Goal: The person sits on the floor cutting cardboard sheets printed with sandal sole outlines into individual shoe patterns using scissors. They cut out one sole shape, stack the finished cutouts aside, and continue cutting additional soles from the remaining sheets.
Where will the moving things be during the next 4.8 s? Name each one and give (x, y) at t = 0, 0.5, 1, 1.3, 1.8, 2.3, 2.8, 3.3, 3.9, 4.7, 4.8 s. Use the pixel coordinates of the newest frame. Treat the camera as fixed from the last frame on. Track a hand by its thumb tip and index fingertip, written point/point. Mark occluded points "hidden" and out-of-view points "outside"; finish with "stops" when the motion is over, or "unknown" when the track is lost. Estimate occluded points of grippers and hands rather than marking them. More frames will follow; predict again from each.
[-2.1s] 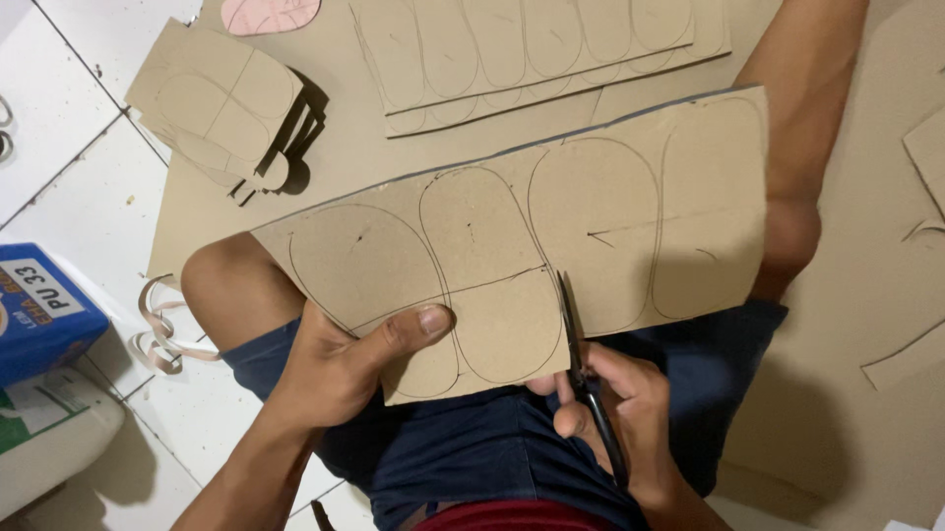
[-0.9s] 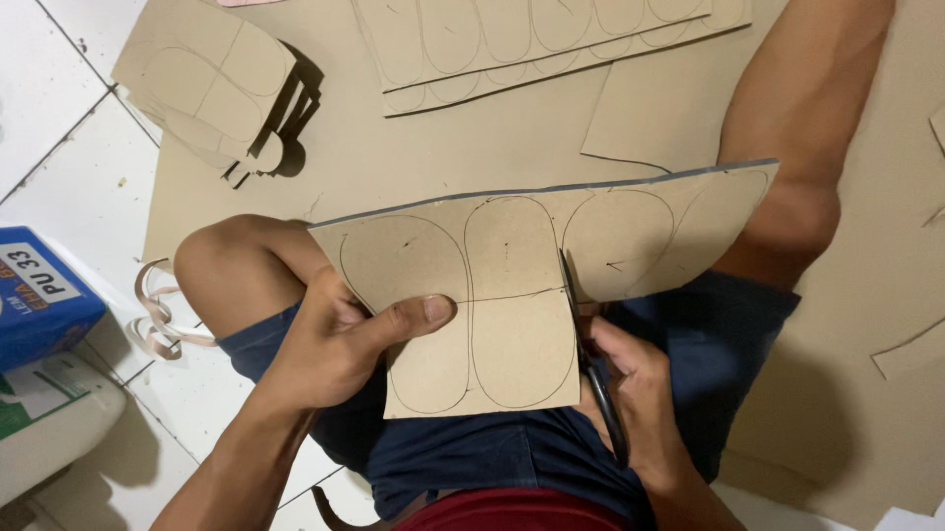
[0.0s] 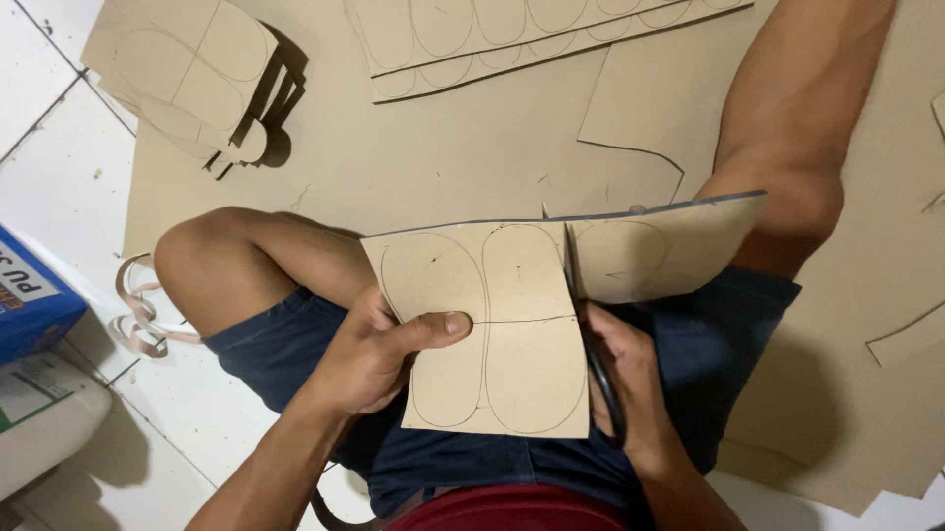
black scissors: (588, 342) (562, 292) (573, 292) (599, 298) (586, 283) (569, 270) (553, 265) (577, 279) (580, 251) (543, 214) (540, 215)
cardboard sheet with cross-lined sole outlines: (524, 302) (266, 137) (216, 84) (216, 84) hidden hidden hidden hidden hidden hidden hidden
small cardboard piece with two sole outlines: hidden (541, 229) (552, 217) (481, 117) (173, 74) stops
cardboard strip with sole outlines: (524, 18) (524, 18) (524, 18) (524, 18) (524, 18) (524, 18) outside outside (548, 115) (543, 91) (553, 92)
left hand: (459, 321)/(472, 274) (175, 146)/(171, 124) (536, 234)/(525, 223) (443, 183)/(436, 167) (221, 129)/(144, 100) (371, 65)/outside outside (421, 112)/(418, 47) (424, 147)/(440, 137) (395, 103)/(416, 98) (396, 84)/(418, 82)
right hand: (559, 346)/(550, 320) (541, 298)/(539, 316) (546, 302)/(545, 302) (571, 307)/(564, 308) (559, 295)/(559, 294) (543, 281)/(547, 277) (529, 280)/(547, 292) (577, 303)/(543, 283) (572, 236)/(548, 262) unknown

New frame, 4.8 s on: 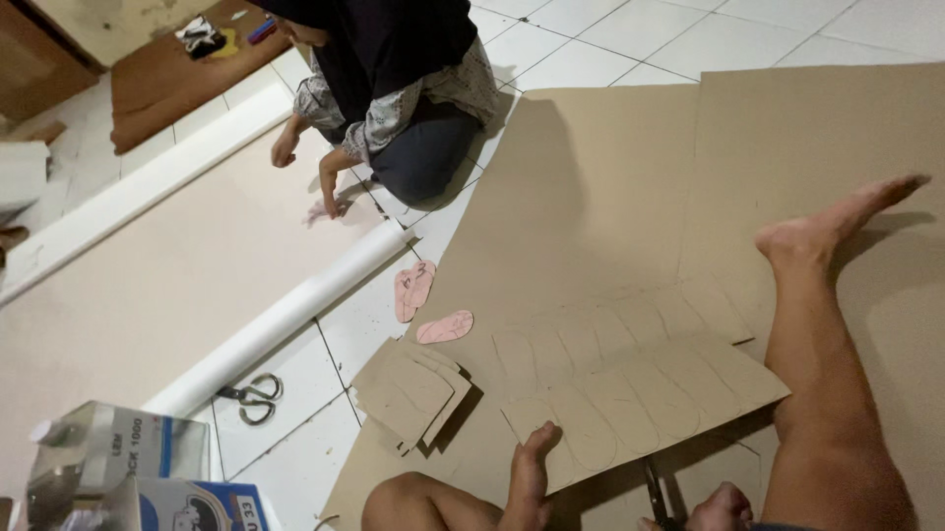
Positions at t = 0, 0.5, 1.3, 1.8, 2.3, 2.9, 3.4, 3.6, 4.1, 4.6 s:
black scissors: (656, 497) outside outside outside outside outside outside outside outside outside
cardboard strip with sole outlines: (642, 409) (644, 416) (615, 399) (623, 402) (642, 426) (660, 457) (676, 471) (672, 472) (650, 482) (645, 484)
left hand: (548, 405)/(557, 404) (553, 420)/(569, 421) (539, 426)/(555, 413) (542, 483)/(535, 442) (547, 502)/(544, 463) outside/(556, 498) outside/(554, 499) outside/(553, 496) outside/(559, 513) outside/(561, 512)
right hand: outside/(941, 170) (890, 215)/(877, 226) outside outside outside outside outside outside outside outside

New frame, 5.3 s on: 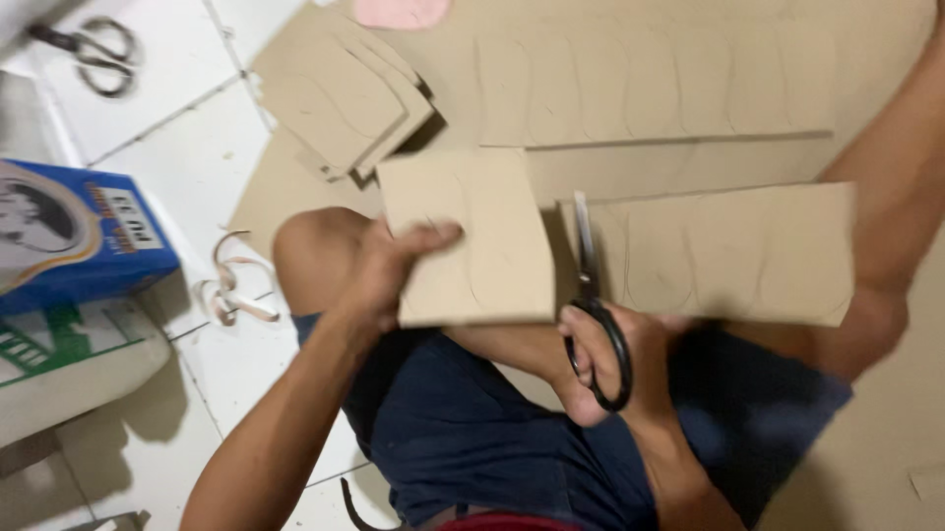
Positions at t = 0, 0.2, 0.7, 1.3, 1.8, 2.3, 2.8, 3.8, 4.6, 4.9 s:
black scissors: (591, 302) (605, 308) (632, 349) (643, 383) (646, 403) (652, 411) (647, 413) (632, 402) (637, 395) (617, 334)
cardboard strip with sole outlines: (709, 258) (709, 258) (740, 221) (764, 236) (736, 254) (714, 291) (673, 298) (642, 325) (613, 345) (470, 241)
small cardboard piece with two sole outlines: (470, 236) (404, 126) stops
left hand: (448, 231)/(451, 203) (306, 144)/(280, 125) (629, 218)/(627, 225) (537, 268)/(535, 218) (516, 273)/(515, 217) (525, 304)/(528, 265) (513, 311)/(516, 278) (540, 330)/(541, 289) (543, 345)/(549, 301) (444, 215)/(450, 194)
right hand: (578, 315)/(571, 335) (586, 314)/(575, 331) (609, 355)/(602, 349) (640, 401)/(608, 357) (618, 442)/(617, 404) (627, 444)/(626, 423) (627, 450)/(612, 416) (603, 405)/(597, 371) (610, 389)/(598, 372) (597, 347)/(595, 367)

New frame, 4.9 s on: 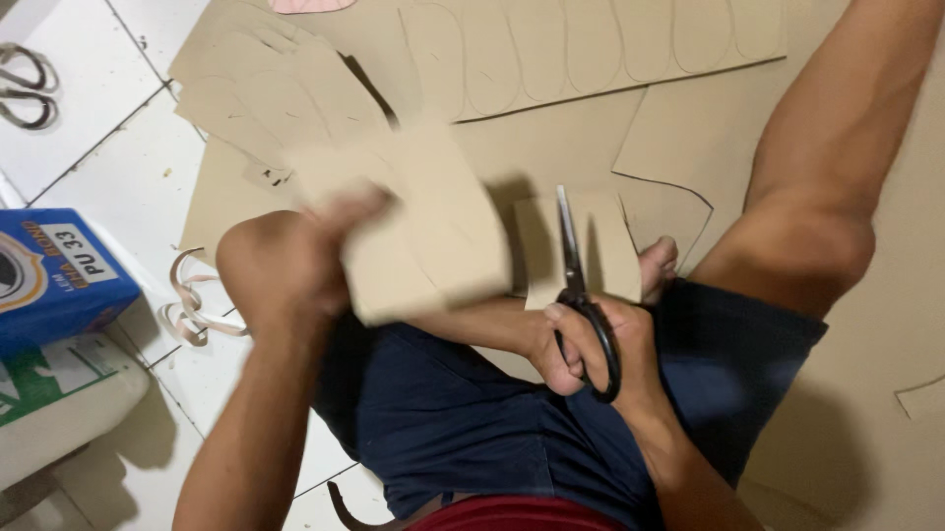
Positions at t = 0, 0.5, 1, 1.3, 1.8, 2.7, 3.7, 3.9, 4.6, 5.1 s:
black scissors: (577, 295) (607, 288) (613, 287) (595, 288) (577, 277) (611, 294) (617, 361) (619, 361) (603, 363) (591, 372)
cardboard strip with sole outlines: (411, 221) (293, 83) hidden hidden hidden hidden hidden hidden hidden hidden
small cardboard piece with two sole outlines: (579, 248) (574, 239) (338, 98) (260, 89) stops
long cardboard strip with sole outlines: (594, 44) (594, 44) (594, 44) (594, 44) (594, 44) (663, 11) (654, 178) (681, 205) (651, 243) (667, 282)
left hand: (375, 198)/(384, 175) (550, 234)/(536, 218) (285, 130)/(234, 110) (418, 155)/(405, 95) (379, 91)/(368, 19) (505, 121)/(499, 70) (482, 268)/(479, 213) (491, 288)/(491, 231) (460, 285)/(466, 252) (462, 308)/(470, 273)
right hand: (559, 311)/(560, 331) (581, 298)/(578, 314) (587, 292)/(586, 311) (569, 296)/(575, 303) (550, 287)/(561, 294) (611, 312)/(574, 294) (584, 396)/(592, 359) (592, 390)/(586, 349) (572, 380)/(572, 372) (571, 396)/(571, 387)

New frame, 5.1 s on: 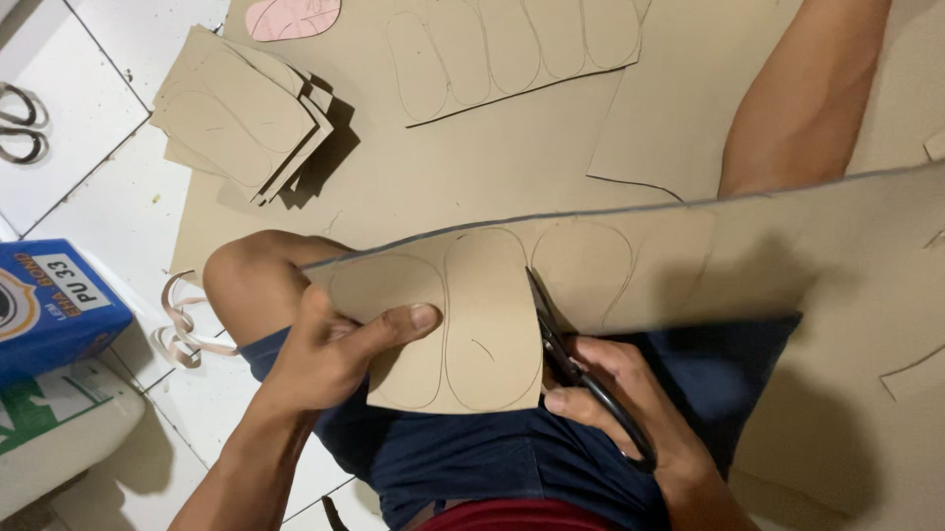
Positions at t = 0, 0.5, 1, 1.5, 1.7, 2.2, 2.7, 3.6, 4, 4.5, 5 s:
black scissors: (569, 369) (571, 362) (576, 368) (583, 331) (591, 317) (590, 319) (573, 337) stops
long cardboard strip with sole outlines: (628, 273) (625, 255) (624, 258) (690, 259) (690, 259) (692, 244) hidden (547, 149) (542, 147) (542, 157) (532, 158)
small cardboard piece with two sole outlines: hidden hidden hidden (433, 283) (276, 139) (283, 128) stops
left hand: (431, 310)/(439, 275) (443, 308)/(453, 277) (450, 314)/(460, 275) (406, 275)/(405, 235) (190, 154)/(139, 133) (579, 238)/(586, 228) (416, 235)/(446, 174) (446, 283)/(445, 226) (442, 280)/(450, 231) (444, 294)/(462, 247) (452, 294)/(466, 251)
right hand: (549, 394)/(551, 386) (536, 369)/(534, 343) (547, 370)/(546, 370) (565, 344)/(563, 363) (568, 324)/(564, 342) (566, 331)/(564, 335) (565, 358)/(541, 327) (551, 374)/(532, 332) stops

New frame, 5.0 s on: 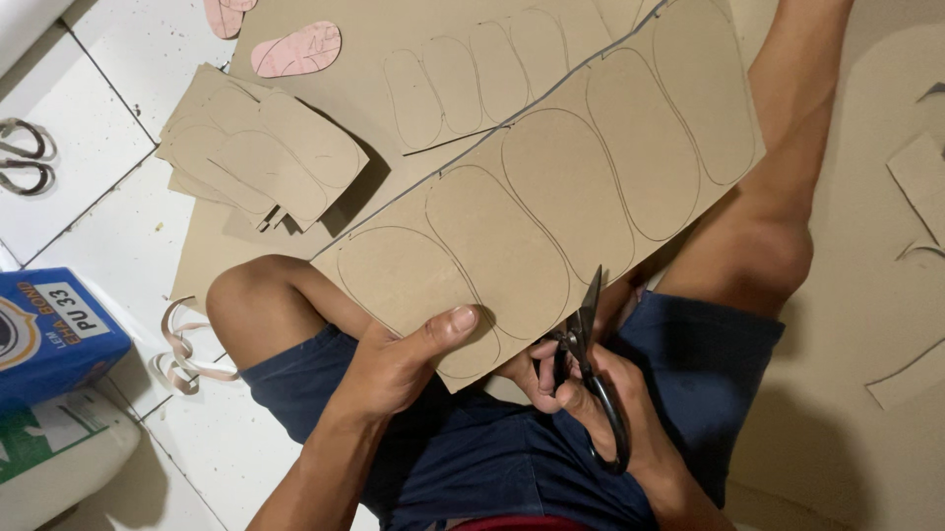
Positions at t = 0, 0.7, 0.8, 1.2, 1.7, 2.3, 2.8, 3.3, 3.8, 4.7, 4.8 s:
black scissors: (583, 361) (590, 364) (592, 365) (592, 364) (574, 372) (573, 383) (577, 388) (577, 384) (579, 387) (567, 389) (563, 395)
long cardboard strip with sole outlines: (558, 192) (573, 193) (577, 192) (578, 192) (561, 199) (570, 211) (572, 218) (576, 245) (576, 257) (542, 271) (548, 314)
left hand: (462, 316)/(473, 274) (474, 305)/(480, 259) (476, 306)/(481, 263) (478, 306)/(482, 263) (439, 306)/(454, 271) (452, 319)/(450, 271) (440, 317)/(435, 267) (450, 337)/(456, 296) (445, 347)/(445, 290) (436, 331)/(443, 309) (448, 359)/(459, 321)
right hand: (559, 392)/(541, 357) (563, 390)/(545, 355) (565, 391)/(547, 355) (565, 391)/(547, 355) (559, 405)/(538, 356) (562, 417)/(541, 363) (553, 429)/(552, 388) (558, 422)/(554, 392) (556, 433)/(565, 396) (560, 426)/(538, 408) (550, 429)/(542, 417)

